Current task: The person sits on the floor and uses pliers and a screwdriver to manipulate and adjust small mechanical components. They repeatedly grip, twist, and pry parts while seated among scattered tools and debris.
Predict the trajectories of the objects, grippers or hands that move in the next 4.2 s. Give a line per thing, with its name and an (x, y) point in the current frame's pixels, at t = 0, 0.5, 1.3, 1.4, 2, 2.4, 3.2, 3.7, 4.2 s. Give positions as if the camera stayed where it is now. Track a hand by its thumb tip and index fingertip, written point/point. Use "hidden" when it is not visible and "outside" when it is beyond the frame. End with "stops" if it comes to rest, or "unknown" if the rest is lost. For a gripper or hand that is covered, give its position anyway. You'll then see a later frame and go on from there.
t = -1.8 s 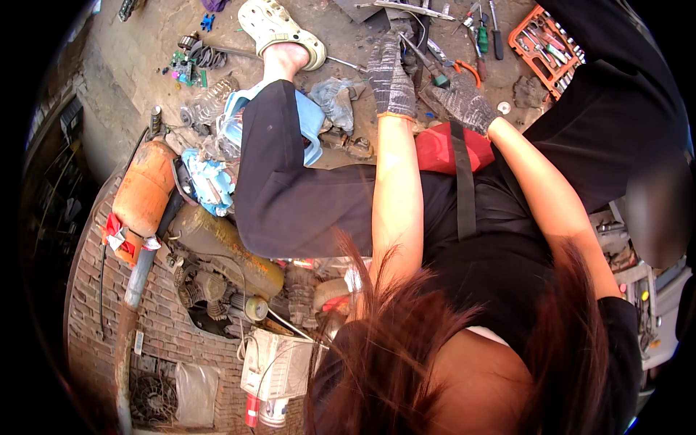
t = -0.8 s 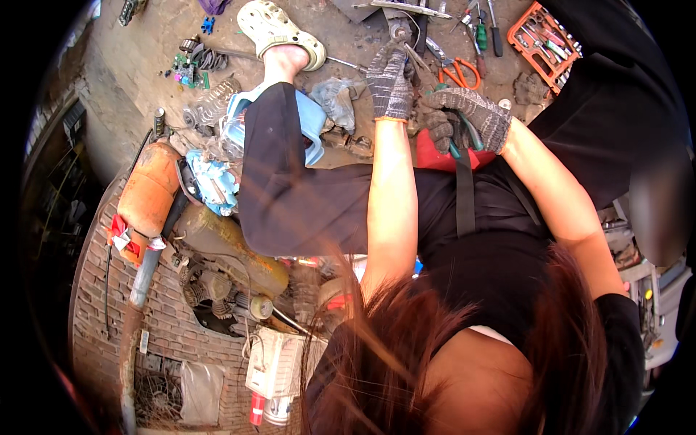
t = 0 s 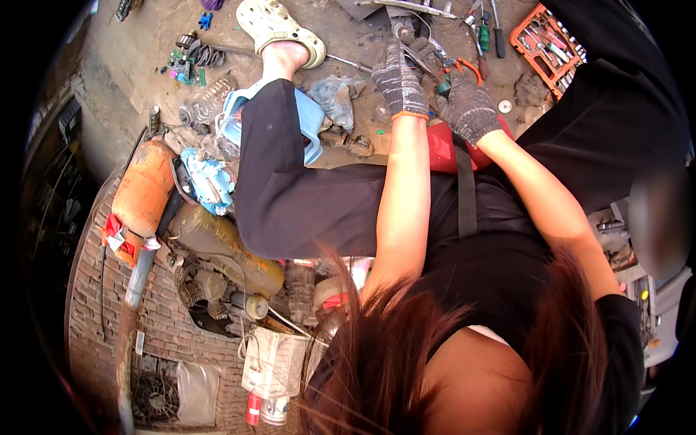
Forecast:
green-handled needle-nose pliers: (440, 83) (436, 91) (445, 71) (445, 82) (444, 95) (446, 103) (449, 71) (449, 77) (447, 88)
left hand: (388, 40)/(402, 37) (390, 48)/(407, 45) (395, 39)/(394, 32) (392, 42)/(389, 39) (405, 46)/(412, 42) (397, 40)/(408, 35) (375, 46)/(395, 41) (428, 51)/(431, 35) (417, 41)/(425, 28)
right hand: (439, 95)/(452, 81) (429, 109)/(438, 94) (446, 94)/(451, 70) (449, 93)/(455, 68) (435, 108)/(445, 101) (428, 115)/(436, 127) (451, 98)/(416, 88) (450, 105)/(418, 96) (447, 116)/(444, 113)

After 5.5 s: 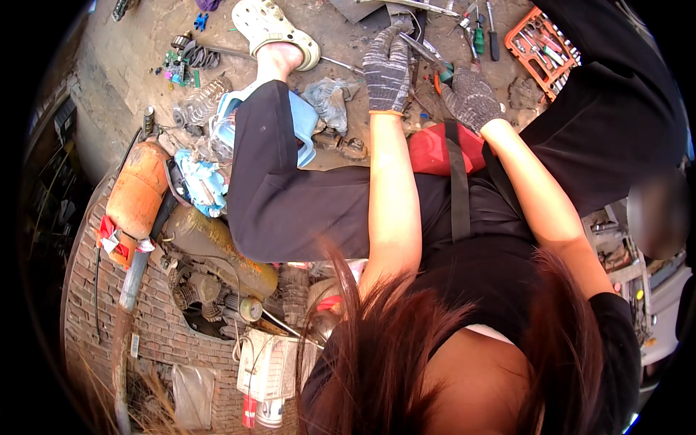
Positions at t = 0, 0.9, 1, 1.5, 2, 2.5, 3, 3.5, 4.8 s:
green-handled needle-nose pliers: (440, 69) (440, 67) (439, 66) (447, 35) (455, 35) (449, 37) (441, 40) (439, 62) (426, 76)
left hand: (401, 39)/(403, 28) (397, 40)/(399, 39) (397, 40)/(398, 39) (412, 49)/(413, 46) (422, 51)/(419, 46) (422, 48)/(417, 42) (413, 47)/(411, 42) (393, 40)/(389, 32) (384, 43)/(387, 38)
right hand: (445, 85)/(455, 71) (439, 85)/(448, 76) (440, 85)/(449, 75) (427, 46)/(435, 40) (434, 44)/(437, 47) (427, 46)/(423, 47) (420, 53)/(425, 56) (437, 74)/(445, 60) (420, 92)/(430, 75)

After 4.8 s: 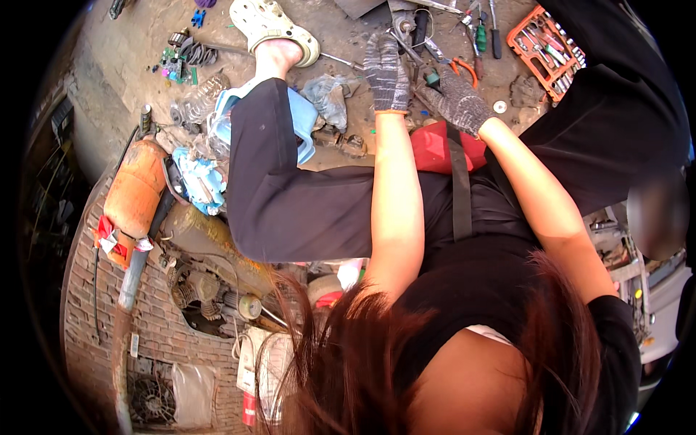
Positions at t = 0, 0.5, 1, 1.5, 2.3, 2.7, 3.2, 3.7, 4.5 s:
green-handled needle-nose pliers: (427, 73) (431, 76) (434, 78) (433, 76) (441, 74) (436, 81) (444, 79) (451, 49) (445, 47)
metal bracket assembly with cable: (403, 21) (405, 23) (413, 31) (408, 24) (424, 42) (420, 36) (411, 24) (412, 22) (404, 24)
left hand: (385, 39)/(389, 35) (392, 44)/(398, 48) (391, 39)/(398, 43) (388, 39)/(395, 42) (383, 44)/(380, 64) (389, 44)/(396, 50) (402, 47)/(391, 42) (408, 47)/(404, 43) (383, 43)/(387, 44)
right hand: (421, 89)/(432, 72) (425, 93)/(437, 74) (428, 94)/(436, 76) (432, 95)/(436, 77) (446, 86)/(443, 59) (431, 100)/(434, 76) (445, 96)/(451, 82) (428, 60)/(427, 51) (432, 60)/(442, 53)

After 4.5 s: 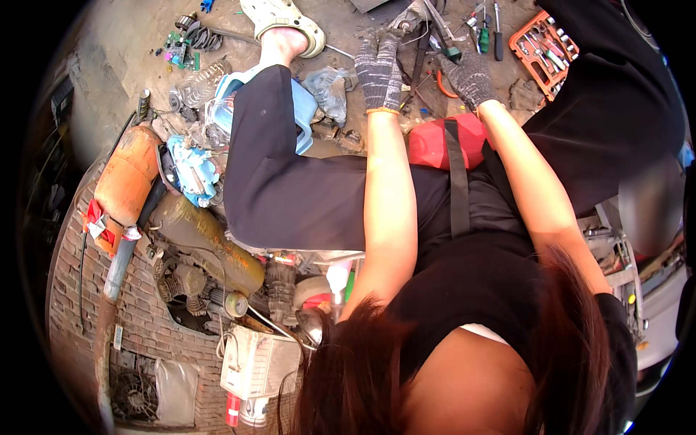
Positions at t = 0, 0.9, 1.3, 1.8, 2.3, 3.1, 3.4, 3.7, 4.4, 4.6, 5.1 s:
green-handled needle-nose pliers: (448, 47) (502, 54) (496, 52) (488, 49) (477, 46) (476, 52) (476, 54) (468, 32) (511, 69) (508, 92) (480, 103)
metal bracket assembly with cable: (410, 20) (411, 56) (408, 11) (398, 47) (423, 76) (412, 94) (420, 93) (427, 70) (457, 29) (449, 52) (424, 126)
left hand: (389, 37)/(393, 38) (349, 74)/(369, 77) (376, 135)/(418, 124) (378, 252)/(421, 228) (428, 305)/(442, 268) (445, 281)/(422, 281) (457, 278)/(428, 260) (442, 299)/(413, 270) (394, 268)/(368, 239) (426, 244)/(404, 242) (492, 281)/(508, 281)
right hand: (435, 58)/(445, 52) (461, 61)/(468, 55) (406, 56)/(406, 42) (426, 49)/(414, 27) (429, 88)/(409, 63) (422, 109)/(403, 89) (431, 108)/(422, 100) (423, 84)/(403, 58) (465, 88)/(442, 41) (467, 109)/(438, 69) (439, 138)/(415, 93)

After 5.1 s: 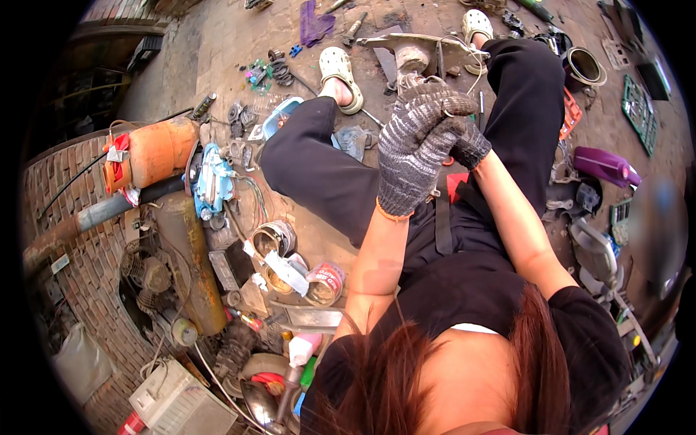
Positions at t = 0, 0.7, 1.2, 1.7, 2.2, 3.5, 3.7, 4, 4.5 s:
green-handled needle-nose pliers: (451, 104) (438, 127) (473, 122) (508, 97) (491, 99) (443, 109) (446, 99) (470, 116) (473, 161)
metal bracket assembly with cable: (413, 65) (427, 109) (414, 93) (427, 87) (418, 87) (376, 119) (365, 125) (416, 54) (448, 49)
left hand: (458, 127)/(463, 106) (423, 87)/(424, 74) (397, 80)/(403, 69) (437, 100)/(433, 86) (439, 112)/(437, 97) (445, 162)/(456, 152) (485, 195)/(489, 178) (457, 183)/(458, 144) (404, 91)/(401, 58)
right hand: (425, 115)/(414, 96) (427, 138)/(422, 133) (463, 130)/(446, 129) (471, 104)/(471, 88) (455, 108)/(461, 89) (423, 128)/(415, 121) (432, 101)/(424, 91) (442, 77)/(429, 72) (460, 100)/(438, 111)

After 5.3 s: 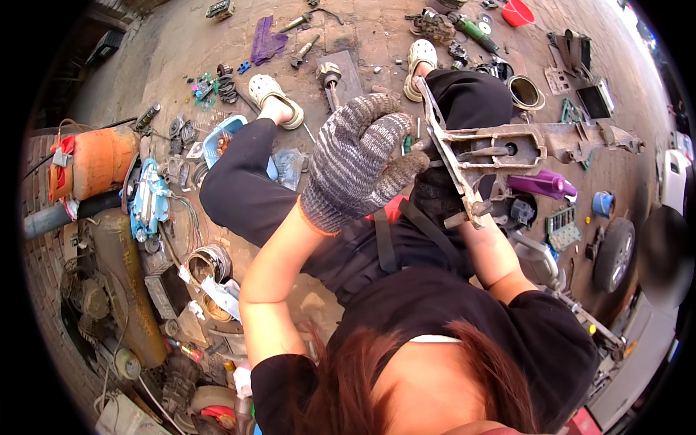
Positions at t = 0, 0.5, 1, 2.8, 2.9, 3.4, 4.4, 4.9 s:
green-handled needle-nose pliers: hidden hidden (407, 197) (413, 186) (396, 187) (393, 183) (431, 183) (435, 199)
metal bracket assembly with cable: (506, 147) (506, 134) (448, 92) (425, 77) (391, 91) (366, 82) (442, 77) (483, 104)
left hand: (418, 159)/(414, 117) (403, 160)/(409, 133) (375, 171)/(367, 162) (331, 99)/(316, 59) (351, 120)/(352, 91) (336, 106)/(338, 82) (280, 100)/(287, 99) (385, 133)/(380, 102)
right hand: (458, 135)/(429, 120) (458, 137)/(420, 122) (424, 132)/(390, 132) (418, 130)/(393, 135) (407, 130)/(376, 139) (391, 129)/(364, 133) (442, 125)/(415, 123) (452, 128)/(433, 134)

